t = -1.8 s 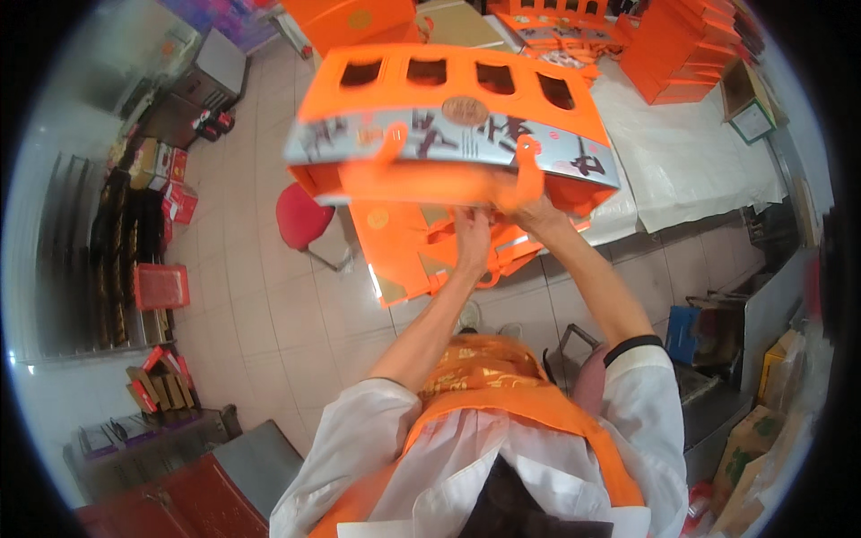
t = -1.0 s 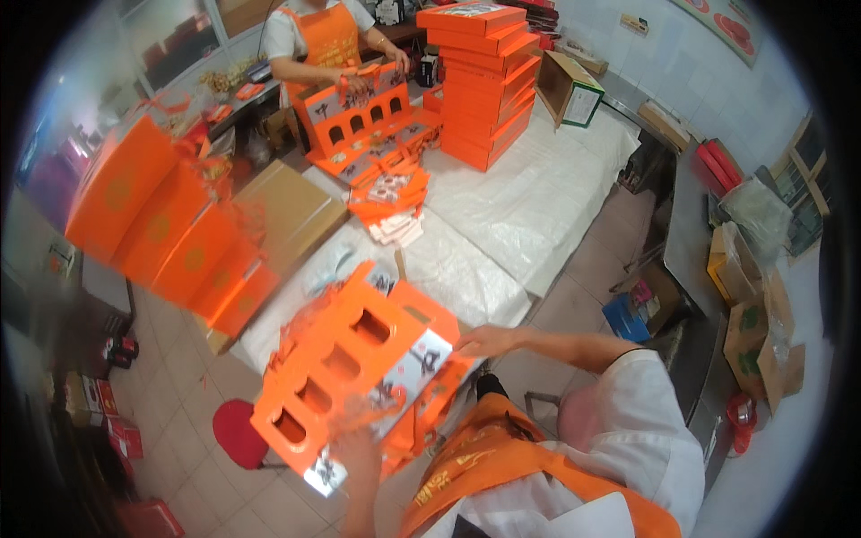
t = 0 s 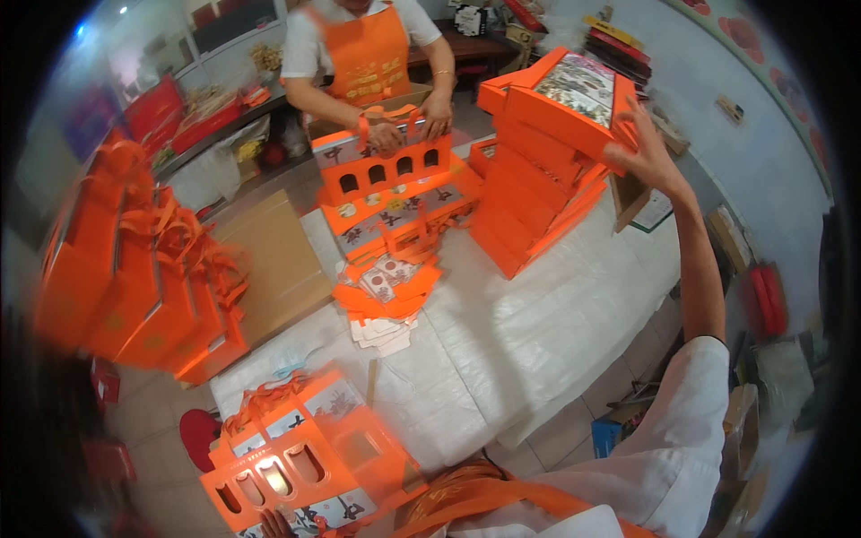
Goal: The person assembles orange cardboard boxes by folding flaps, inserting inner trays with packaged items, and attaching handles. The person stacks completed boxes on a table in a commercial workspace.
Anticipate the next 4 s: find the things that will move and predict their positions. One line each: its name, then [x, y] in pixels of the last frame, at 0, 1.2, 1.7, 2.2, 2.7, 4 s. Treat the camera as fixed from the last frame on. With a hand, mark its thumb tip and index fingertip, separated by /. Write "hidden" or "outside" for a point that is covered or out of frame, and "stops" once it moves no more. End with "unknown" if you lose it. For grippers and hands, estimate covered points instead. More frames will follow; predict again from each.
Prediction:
orange windowed gift box with handles: [296, 487] [285, 485] [277, 475] [275, 484] [279, 489] [295, 472]
orange inner tray with four picture packs: [565, 97] outside outside outside outside outside
left hand: [283, 528]/[272, 511] [280, 503]/[278, 492] [270, 496]/[267, 485] [283, 500]/[277, 487] [290, 512]/[286, 499] [243, 461]/[226, 453]
right hand: [610, 139]/[620, 110] outside outside outside outside outside/[398, 531]

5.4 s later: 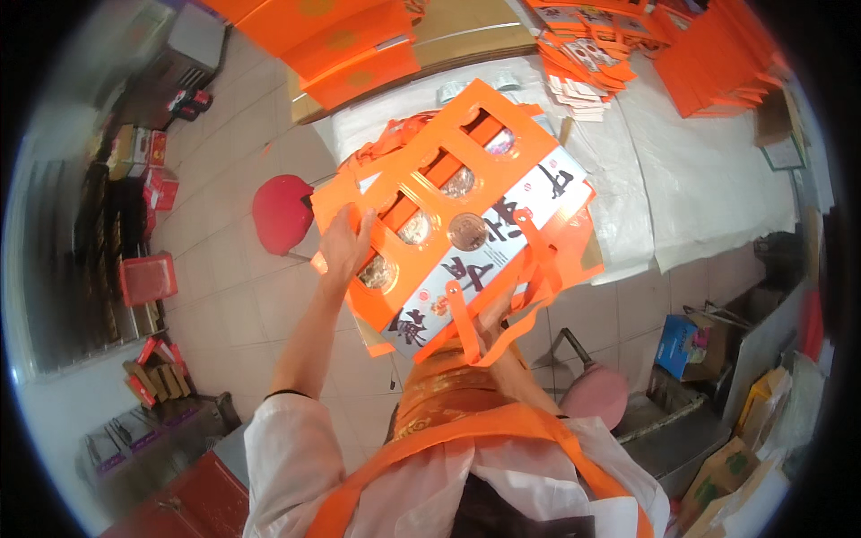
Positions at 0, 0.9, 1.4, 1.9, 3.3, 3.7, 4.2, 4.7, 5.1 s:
orange windowed gift box with handles: [455, 222] [460, 191] [443, 199] [430, 192] outside outside stops
orange inner tray with four picture packs: [464, 229] [467, 188] [458, 195] [461, 192] outside outside outside hidden hidden
orange windowed gift box with handles: [558, 256] [558, 256] [558, 256] [558, 256] [558, 256] [558, 256] [462, 224] [453, 233] [440, 163]
left hand: [372, 215]/[351, 208] [396, 225]/[426, 214] [429, 228]/[441, 208] [394, 268]/[384, 234] outside [415, 166]/[391, 161] [361, 267]/[345, 273] [297, 250]/[298, 232] [248, 232]/[262, 228]
right hand: [511, 287]/[494, 270] [411, 255]/[414, 212] [539, 215]/[527, 189] [514, 125]/[498, 104] outside [544, 9]/[548, 8] [583, 205]/[586, 192] [636, 186]/[631, 163] [688, 124]/[689, 136]

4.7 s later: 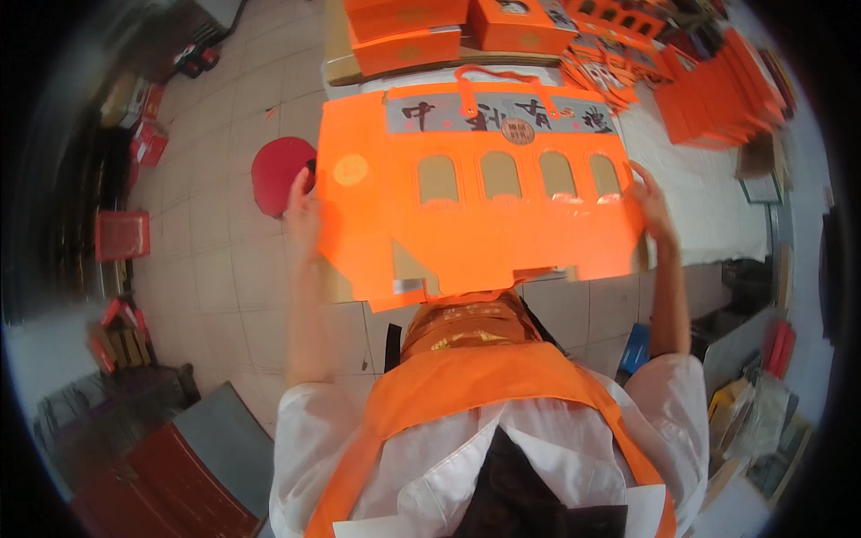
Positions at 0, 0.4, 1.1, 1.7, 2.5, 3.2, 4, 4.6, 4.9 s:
orange windowed gift box with handles: [478, 195] [537, 144] [589, 209] [569, 212] [505, 191] [496, 210] [512, 196] [512, 209] [578, 56]
left hand: [314, 196]/[317, 180] [287, 154]/[299, 157] [357, 198]/[320, 179] [506, 137]/[461, 162] [314, 155]/[308, 147] [365, 174]/[360, 144] [389, 198]/[384, 138] [357, 167]/[315, 170] [319, 186]/[307, 159]
right hand: [630, 186]/[627, 167] [682, 137]/[680, 148] [657, 171]/[662, 127] [667, 144]/[642, 115] [603, 166]/[593, 162] [620, 146]/[613, 126] [582, 169]/[569, 119] [617, 122]/[612, 109] [666, 137]/[671, 121]

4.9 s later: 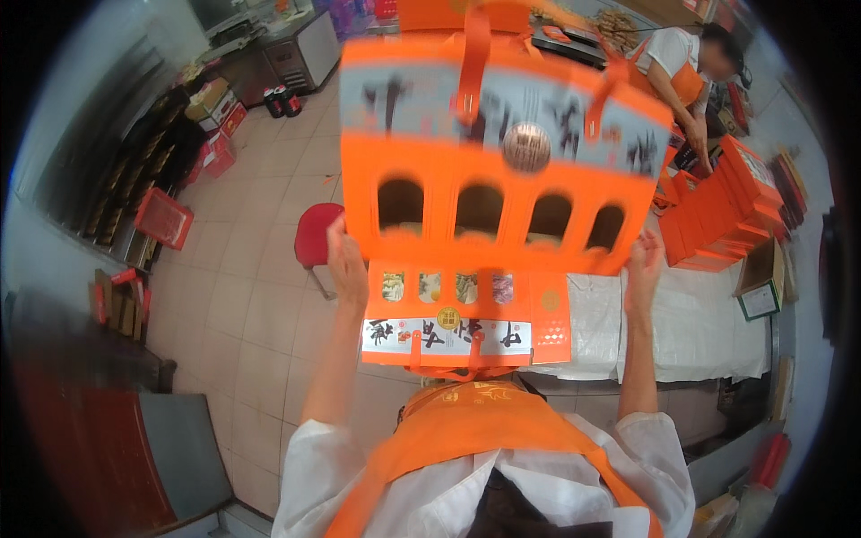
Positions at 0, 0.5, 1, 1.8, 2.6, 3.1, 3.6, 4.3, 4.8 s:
orange windowed gift box with handles: [498, 161] [495, 270] [498, 271] [497, 268] [503, 262] [503, 264] [497, 268] [493, 267] [491, 263]
left hand: [353, 232]/[351, 213] [386, 309]/[385, 302] [493, 297]/[469, 297] [480, 307]/[479, 295] [503, 248]/[505, 224] [504, 245]/[492, 237] [507, 243]/[496, 237] stops
right hand: [635, 243]/[644, 230] [570, 313]/[577, 301] [596, 303]/[597, 294] [507, 306]/[520, 301] [500, 301]/[515, 299] [499, 301]/[513, 298] [608, 248]/[597, 245] [593, 256]/[598, 251] [594, 298]/[592, 291]

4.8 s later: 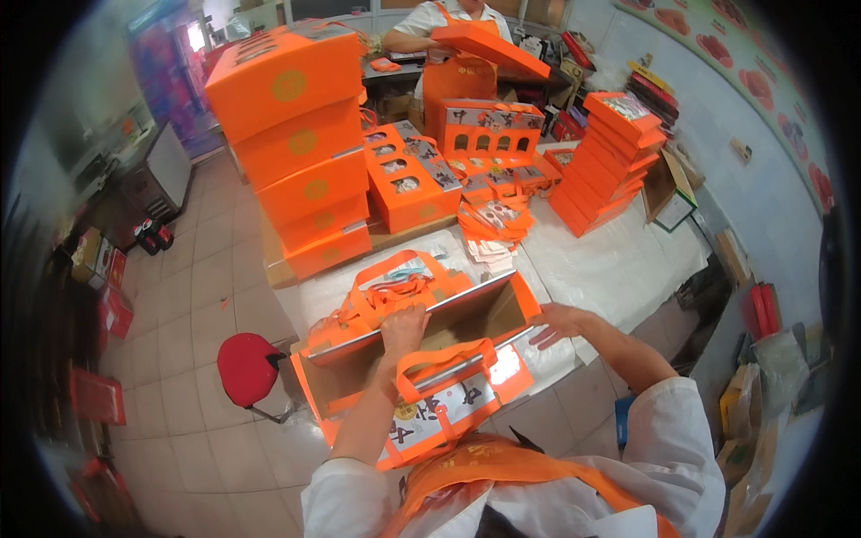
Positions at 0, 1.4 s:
left hand: [428, 316]/[416, 315] [396, 323]/[390, 305]
right hand: [528, 322]/[522, 313] [430, 313]/[435, 304]

